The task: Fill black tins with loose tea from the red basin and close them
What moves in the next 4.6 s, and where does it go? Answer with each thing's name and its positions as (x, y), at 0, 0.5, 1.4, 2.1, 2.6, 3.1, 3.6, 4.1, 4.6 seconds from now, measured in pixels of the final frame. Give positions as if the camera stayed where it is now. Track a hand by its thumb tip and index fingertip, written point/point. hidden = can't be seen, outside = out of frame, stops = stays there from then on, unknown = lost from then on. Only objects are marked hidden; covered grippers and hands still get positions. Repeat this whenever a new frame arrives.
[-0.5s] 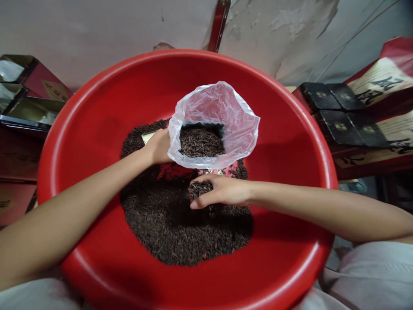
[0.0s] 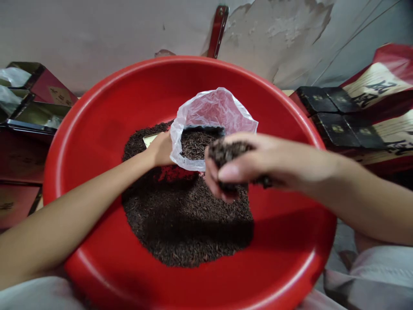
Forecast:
black tea tin: (199, 153) (198, 149) (197, 151) (196, 157) (199, 157) (201, 162) (196, 165) (203, 165) (204, 165)
translucent plastic liner bag: (210, 126) (196, 121) (202, 122) (198, 121) (203, 131) (202, 143) (194, 145) (207, 144) (205, 149)
handful of loose tea: (231, 160) (200, 132) hidden hidden hidden hidden hidden hidden hidden
left hand: (186, 155)/(181, 146) (187, 161)/(185, 137) (177, 160)/(175, 151) (201, 145)/(196, 139) (194, 141)/(189, 141) (199, 141)/(197, 136) (189, 146)/(189, 144) (205, 154)/(205, 145) (199, 142)/(199, 144)
right hand: (210, 176)/(215, 182) (183, 131)/(200, 129) (258, 89)/(254, 100) (205, 152)/(203, 142) (209, 140)/(216, 141) (205, 140)/(209, 144) (193, 167)/(194, 146) (207, 142)/(209, 140) (210, 137)/(209, 133)

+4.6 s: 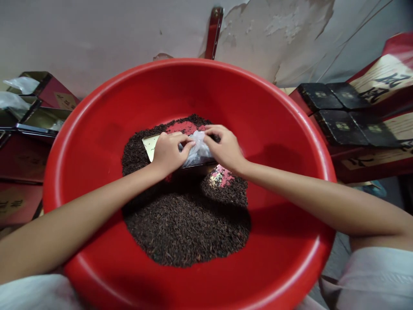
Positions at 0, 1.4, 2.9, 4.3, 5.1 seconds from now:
black tea tin: (197, 164) (187, 165) (195, 161) (199, 163) (196, 163)
translucent plastic liner bag: (198, 149) (185, 153) (194, 149) hidden hidden
black tin lid with gold inside: (151, 147) hidden (150, 103) (197, 150) (194, 150)
left hand: (193, 143)/(193, 145) (177, 140)/(177, 141) (133, 100)/(143, 99) (194, 171)/(194, 133) (185, 138)/(176, 130)
right hand: (203, 138)/(202, 133) (187, 170)/(190, 142) (207, 135)/(205, 118) (211, 169)/(194, 127) (196, 143)/(197, 131)

